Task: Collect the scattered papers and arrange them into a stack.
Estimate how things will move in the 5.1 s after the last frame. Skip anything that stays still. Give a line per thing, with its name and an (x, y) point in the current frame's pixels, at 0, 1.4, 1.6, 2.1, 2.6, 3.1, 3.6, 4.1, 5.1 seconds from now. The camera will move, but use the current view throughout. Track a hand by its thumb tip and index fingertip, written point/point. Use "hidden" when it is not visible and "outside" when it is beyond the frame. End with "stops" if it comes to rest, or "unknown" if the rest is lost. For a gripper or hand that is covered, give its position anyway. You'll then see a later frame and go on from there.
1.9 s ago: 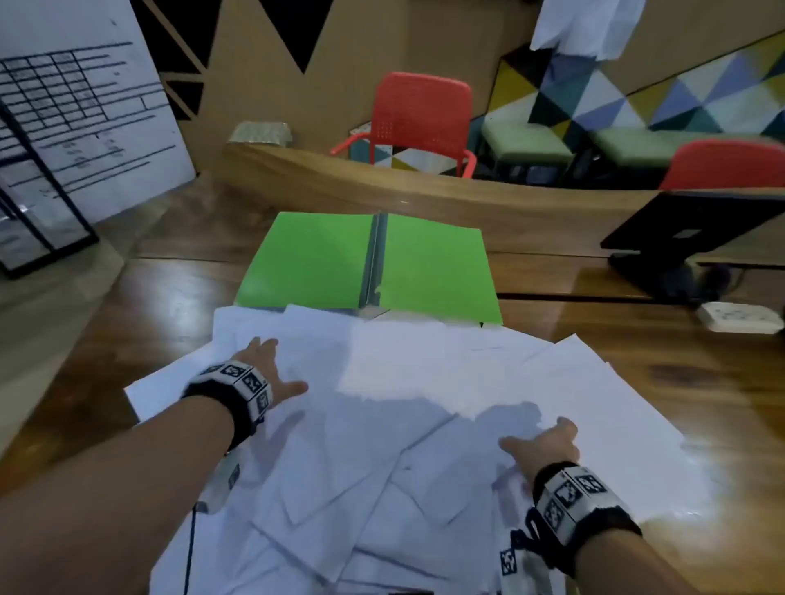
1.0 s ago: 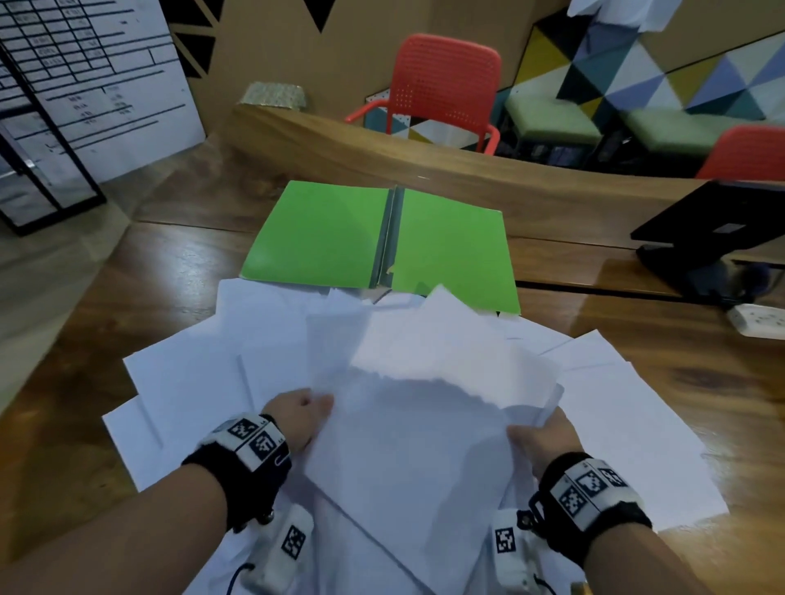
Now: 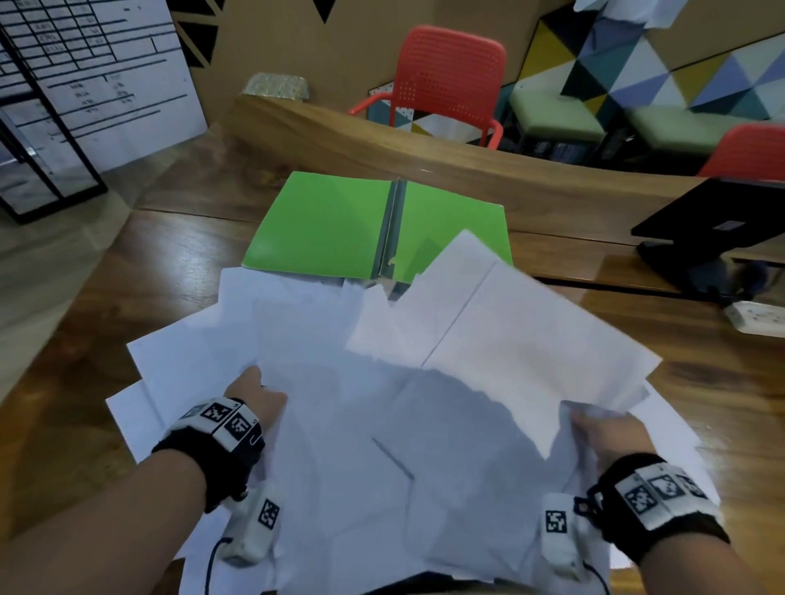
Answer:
pile of white paper sheets: (423, 417) (407, 426) (409, 427) (406, 425) (397, 429) (391, 430) (389, 426) (391, 428) (391, 412)
left hand: (280, 394)/(265, 393) (318, 402)/(302, 387) (336, 402)/(313, 392) (328, 409)/(320, 399) (331, 404)/(320, 391) (300, 425)/(307, 398) (308, 436)/(307, 413) (300, 430)/(298, 396) (306, 412)/(301, 380)
right hand: (568, 411)/(572, 417) (491, 422)/(481, 412) (494, 378)/(496, 388) (557, 383)/(550, 383) (503, 401)/(513, 397) (510, 426)/(512, 439) (491, 416)/(496, 417) (515, 412)/(509, 404) (522, 397)/(510, 383)

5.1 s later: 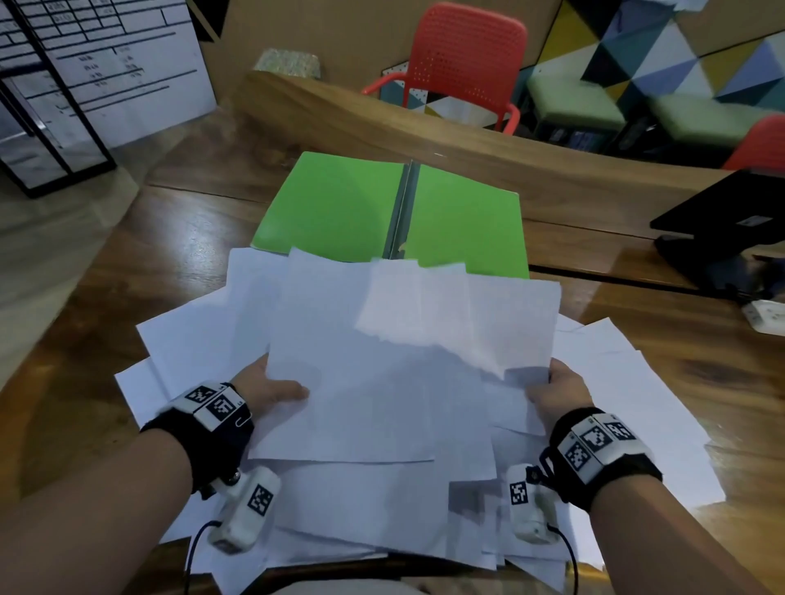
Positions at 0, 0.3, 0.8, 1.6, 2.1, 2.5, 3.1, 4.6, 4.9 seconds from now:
pile of white paper sheets: (399, 399) (398, 383) (384, 390) (400, 391) (390, 404) (403, 403) (389, 396) (382, 406) (398, 398)
left hand: (314, 395)/(308, 363) (325, 397)/(315, 368) (306, 397)/(299, 373) (310, 383)/(300, 353) (329, 387)/(313, 356) (323, 395)/(311, 361) (318, 402)/(303, 370) (297, 389)/(290, 376) (294, 386)/(289, 372)
right hand: (531, 388)/(520, 374) (543, 360)/(527, 343) (637, 317)/(639, 297) (496, 366)/(507, 364) (573, 399)/(624, 394) (558, 417)/(563, 424) (630, 325)/(627, 306) (479, 410)/(486, 408) (535, 412)/(536, 420)

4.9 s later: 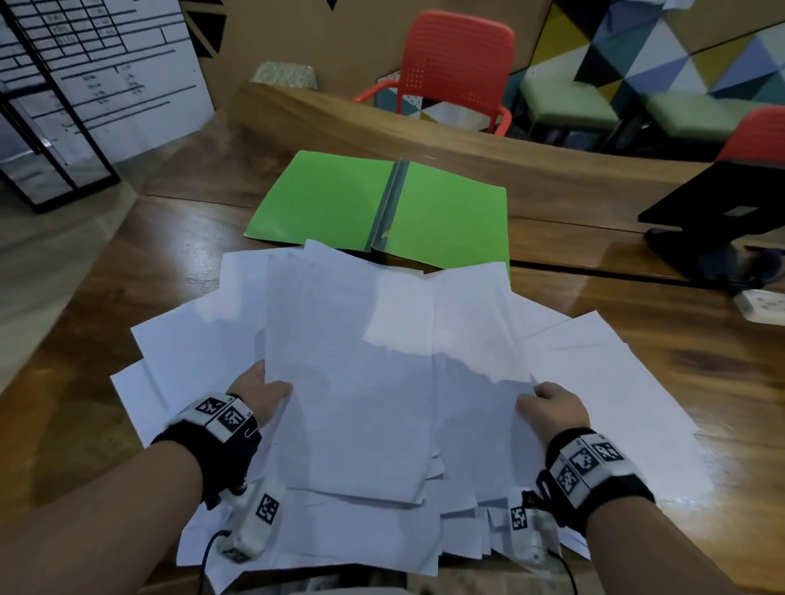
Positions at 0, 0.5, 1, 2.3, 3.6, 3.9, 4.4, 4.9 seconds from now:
left hand: (285, 384)/(281, 371) (296, 402)/(296, 384) (331, 362)/(309, 364) (317, 396)/(308, 377) (318, 395)/(305, 376) (318, 395)/(305, 377) (318, 395)/(304, 376) (319, 403)/(316, 394)
right hand: (522, 403)/(523, 412) (611, 310)/(608, 303) (456, 393)/(460, 377) (573, 427)/(586, 421) (577, 387)/(588, 381) (579, 401)/(597, 402) (586, 414)/(601, 417) (647, 297)/(657, 307)

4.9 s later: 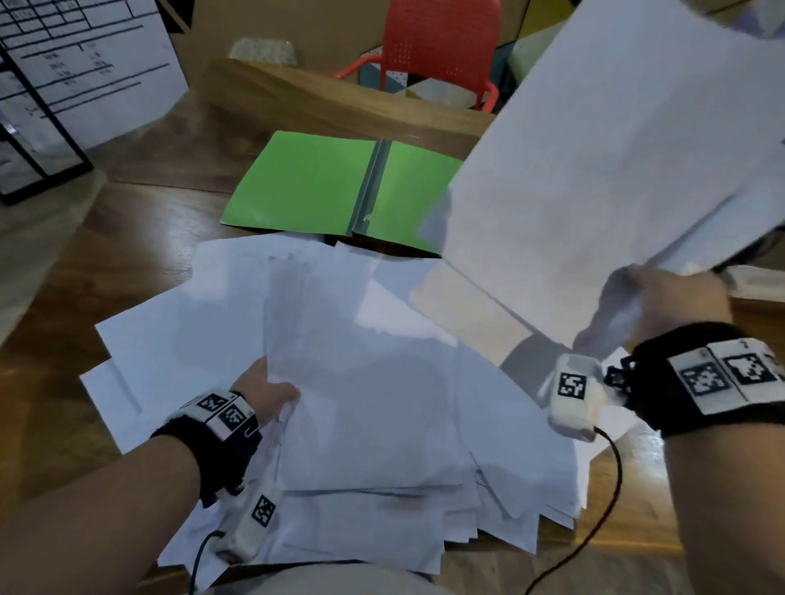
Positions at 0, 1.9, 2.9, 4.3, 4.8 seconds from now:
pile of white paper sheets: (374, 386) (382, 392) (392, 389) (381, 396) (377, 396)
left hand: (301, 394)/(298, 384) (332, 368)/(308, 366) (340, 365)/(331, 346) (207, 362)/(147, 346) (230, 349)/(214, 338)
right hand: (630, 276)/(640, 286) (635, 305)/(642, 322) (444, 377)/(459, 369) (472, 373)/(488, 384) (474, 400)/(493, 419)

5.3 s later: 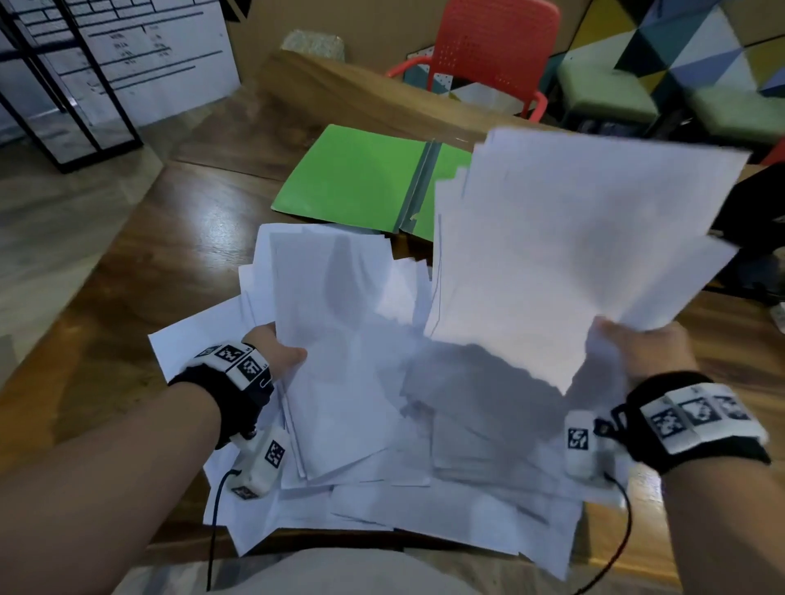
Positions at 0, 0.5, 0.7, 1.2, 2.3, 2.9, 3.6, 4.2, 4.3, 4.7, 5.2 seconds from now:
pile of white paper sheets: (423, 368) (437, 333) (408, 381) (396, 360) (409, 388) (402, 383) (385, 394) (397, 401) (395, 398) (400, 390) (411, 395)
left hand: (303, 353)/(291, 341) (325, 356)/(309, 336) (327, 323)/(315, 323) (344, 357)/(341, 343) (288, 326)/(282, 333) (291, 363)/(286, 351) (324, 375)/(309, 359) (325, 373)/(315, 366) (323, 372)/(313, 363) (345, 378)/(327, 361) (335, 377)/(321, 357)
right hand: (597, 321)/(601, 326) (554, 261)/(563, 274) (479, 357)/(480, 352) (445, 344)/(467, 336) (495, 377)/(508, 368) (495, 379)/(505, 375) (516, 374)/(538, 360) (527, 390)/(530, 382) (517, 378)/(524, 375) (479, 379)/(492, 377) (551, 395)/(567, 401)

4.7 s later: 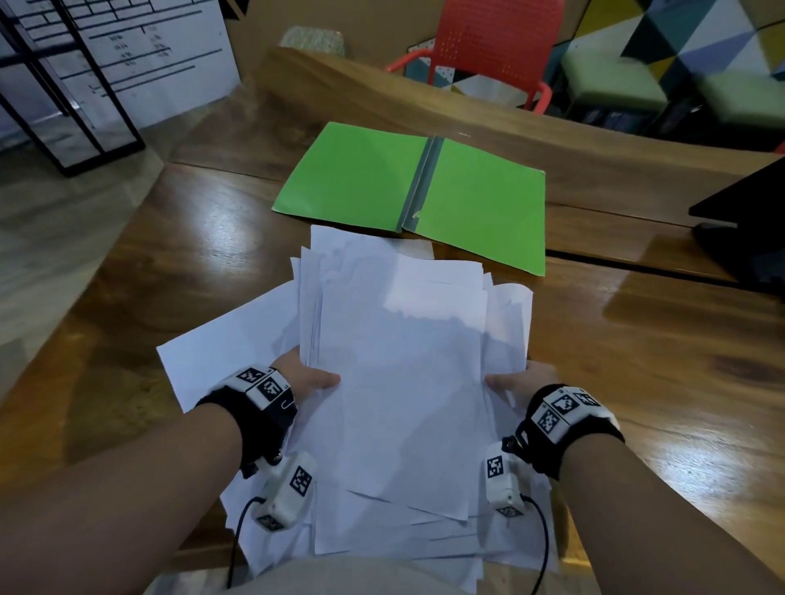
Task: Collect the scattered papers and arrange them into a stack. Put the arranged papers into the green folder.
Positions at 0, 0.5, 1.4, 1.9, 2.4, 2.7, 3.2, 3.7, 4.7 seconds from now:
pile of white paper sheets: (405, 393) (416, 399) (413, 396) (427, 384) (434, 400) (419, 394) (396, 406) (375, 399) (486, 195)
left hand: (348, 382)/(330, 364) (338, 380)/(324, 360) (358, 371)/(345, 354) (389, 372)/(383, 349) (339, 347)/(309, 316) (353, 350)/(319, 324) (315, 383)/(279, 332) (297, 370)/(278, 337) (390, 290)/(379, 266)
right hand: (485, 381)/(498, 378) (559, 397)/(576, 403) (465, 373)/(480, 370) (475, 375)/(486, 363) (503, 378)/(514, 375) (472, 360)/(484, 358) (449, 354)/(473, 360) (444, 370)/(451, 366) (558, 272)/(569, 260)

